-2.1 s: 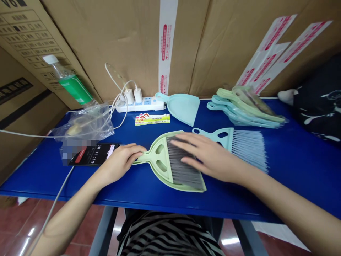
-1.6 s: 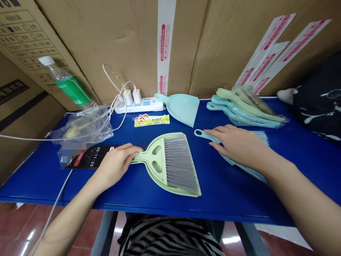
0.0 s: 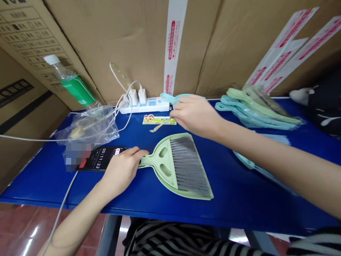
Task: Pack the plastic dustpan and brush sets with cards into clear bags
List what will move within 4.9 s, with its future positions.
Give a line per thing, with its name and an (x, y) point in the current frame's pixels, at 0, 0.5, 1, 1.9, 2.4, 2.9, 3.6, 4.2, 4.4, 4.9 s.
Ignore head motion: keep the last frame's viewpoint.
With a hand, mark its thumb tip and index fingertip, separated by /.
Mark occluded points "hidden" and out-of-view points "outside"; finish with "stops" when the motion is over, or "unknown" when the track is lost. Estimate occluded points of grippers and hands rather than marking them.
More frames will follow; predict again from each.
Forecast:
green dustpan and brush set: (175, 164) (175, 165) (174, 164) (174, 165) (174, 164) (181, 156) (195, 136) (196, 145) (195, 148) (199, 151)
yellow printed label card: (162, 129) (203, 164) (191, 164) (189, 164) (189, 164) (194, 153) (210, 135) (213, 142) (210, 145) (214, 148)
clear plastic bag: (91, 129) (91, 129) (91, 129) (91, 129) (91, 129) (91, 124) (130, 136) (145, 146) (145, 142) (146, 142)
left hand: (136, 156)/(148, 155) (138, 155)/(149, 155) (138, 155)/(149, 154) (138, 155)/(149, 156) (135, 155)/(148, 156) (118, 137)/(120, 129) (144, 156)/(152, 158) (165, 174)/(167, 172) (159, 166)/(155, 163) (139, 155)/(144, 155)
right hand: (174, 115)/(173, 122) (203, 151)/(195, 155) (196, 155)/(188, 154) (198, 152)/(190, 133) (202, 151)/(194, 127) (200, 158)/(186, 135) (218, 141)/(203, 119) (216, 145)/(204, 127) (211, 149)/(201, 134) (216, 151)/(203, 134)

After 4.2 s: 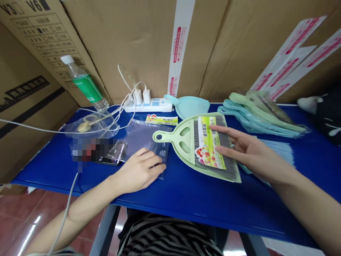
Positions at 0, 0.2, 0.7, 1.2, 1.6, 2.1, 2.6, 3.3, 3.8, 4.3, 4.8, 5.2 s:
green dustpan and brush set: (193, 144) (192, 147) (196, 151) (180, 151) (175, 156) (177, 152) (175, 156) (166, 154) (157, 150) (166, 158) (159, 159) (162, 155)
yellow printed label card: (209, 143) (207, 146) (211, 149) (193, 149) (187, 154) (191, 151) (187, 156) (177, 154) (170, 151) (179, 160) (172, 162) (174, 161)
clear plastic bag: (145, 142) (146, 139) (147, 139) (141, 137) (152, 142) (155, 154) (161, 157) (158, 156) (152, 152) (165, 163) (174, 169) (182, 170)
left hand: (162, 170)/(164, 168) (157, 162)/(154, 160) (139, 151)/(144, 152) (148, 156)/(154, 148) (158, 164)/(166, 156) (135, 141)/(140, 142) (140, 146)/(141, 148) (133, 144)/(135, 145) (128, 137)/(132, 141) (135, 140)/(136, 144) (130, 140)/(133, 143) (161, 187)/(166, 181)
right hand: (211, 145)/(203, 128) (206, 149)/(200, 135) (211, 151)/(202, 135) (197, 154)/(189, 136) (192, 158)/(186, 142) (195, 157)/(186, 138) (192, 158)/(182, 143) (193, 164)/(188, 155) (195, 159)/(189, 152) (190, 160)/(183, 141) (199, 168)/(191, 142) (199, 146)/(187, 141)

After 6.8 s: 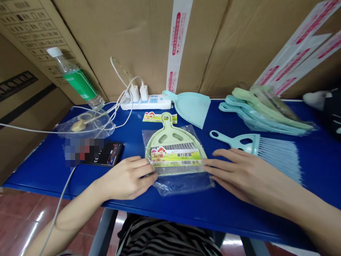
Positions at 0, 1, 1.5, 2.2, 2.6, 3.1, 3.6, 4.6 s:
green dustpan and brush set: (172, 143) (171, 141) (171, 140) (170, 137) (169, 137) (170, 136) (170, 137) (172, 147)
yellow printed label card: (176, 157) (174, 155) (174, 154) (173, 150) (172, 148) (172, 148) (172, 150) (180, 162)
clear plastic bag: (177, 159) (173, 150) (173, 148) (172, 146) (171, 144) (171, 144) (171, 145) (175, 157)
left hand: (152, 181)/(158, 177) (152, 165)/(149, 173) (153, 157)/(151, 166) (151, 155)/(158, 155) (152, 158)/(165, 155) (153, 158)/(166, 153) (140, 155)/(145, 154) (158, 184)/(161, 188)
right hand: (210, 168)/(201, 170) (201, 163)/(198, 172) (198, 159)/(198, 160) (202, 151)/(188, 150) (191, 162)/(177, 155) (184, 163)/(173, 155) (199, 155)/(193, 156) (203, 145)/(204, 141)

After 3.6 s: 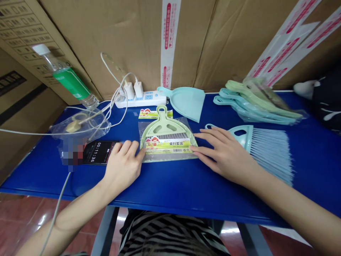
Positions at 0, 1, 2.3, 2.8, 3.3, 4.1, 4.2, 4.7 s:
green dustpan and brush set: (166, 133) (168, 143) hidden hidden (260, 87) (268, 90) stops
yellow printed label card: (168, 145) (177, 157) hidden hidden hidden hidden hidden hidden
clear plastic bag: (167, 141) (171, 152) hidden hidden (270, 86) (285, 92) stops
light blue dustpan: (187, 102) (187, 102) (187, 102) (187, 102) (187, 102) (182, 116) (179, 123) (174, 157)
light blue hand brush: (252, 144) (252, 144) (252, 144) (252, 144) (252, 144) (251, 150) (250, 150) (248, 156)
left hand: (137, 153)/(142, 151) (155, 179)/(159, 184) (155, 168)/(169, 165) (150, 153)/(166, 149) (165, 135)/(178, 126) (174, 135)/(176, 138) (168, 144)/(170, 148) (170, 191)/(178, 183)
right hand: (195, 149)/(190, 150) (199, 138)/(200, 135) unknown

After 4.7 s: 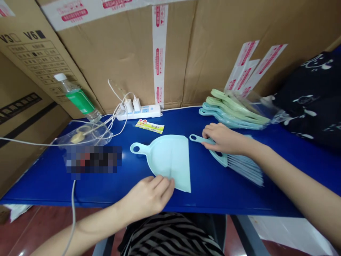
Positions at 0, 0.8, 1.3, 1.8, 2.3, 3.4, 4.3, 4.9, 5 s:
light blue dustpan: (168, 159) (171, 171) stops
light blue hand brush: (229, 156) (176, 167) (173, 166) (174, 165) (173, 166) (169, 166) stops
yellow printed label card: (150, 126) (150, 126) (150, 126) (150, 126) (150, 126) (166, 126) (179, 170) stops
left hand: (165, 187)/(173, 181) (137, 151)/(143, 149) (136, 150)/(143, 150) (146, 154)/(151, 157) (150, 159)/(152, 160) (143, 161)/(149, 161) (145, 160)/(149, 161) (145, 157)/(150, 159) (145, 156)/(150, 158)
right hand: (201, 141)/(206, 142) (150, 158)/(154, 154) (146, 157)/(147, 156) (163, 181)/(150, 159) (163, 181)/(150, 159) (173, 117)/(173, 118) (172, 144)/(173, 142) (177, 181)/(168, 153) (178, 180)/(167, 153)

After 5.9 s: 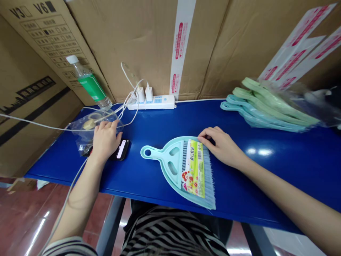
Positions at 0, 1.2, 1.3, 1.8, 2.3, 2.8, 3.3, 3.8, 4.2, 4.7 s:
light blue dustpan: (181, 168) (212, 140) (210, 144) (200, 151) (189, 157) (182, 153) (183, 149) (181, 154) stops
light blue hand brush: (181, 165) (212, 138) (210, 142) (199, 149) (188, 154) (182, 150) (184, 146) (183, 151) stops
yellow printed label card: (194, 169) (231, 141) (228, 145) (215, 152) (204, 155) (197, 153) (198, 151) (197, 156) (195, 158) (194, 156)
clear plastic bag: (93, 127) (150, 141) (151, 141) (143, 134) (153, 134) (164, 142) (162, 144) (164, 151) (168, 153) (171, 154)
left hand: (119, 132)/(120, 123) (162, 173)/(169, 176) (163, 175)/(170, 178) (144, 147)/(151, 146) (156, 150)/(161, 145) (148, 135)/(152, 133) (148, 134)/(147, 131) (152, 142)/(146, 135) (152, 142)/(147, 140) (152, 142)/(145, 139)
right hand: (195, 136)/(199, 144) (230, 129)/(223, 109) (228, 131)/(220, 110) (215, 139)/(207, 121) (210, 143)/(203, 120) (204, 143)/(196, 133) (206, 142)/(197, 133) (203, 144)/(194, 135) (200, 145)/(195, 139) (205, 145)/(199, 129)

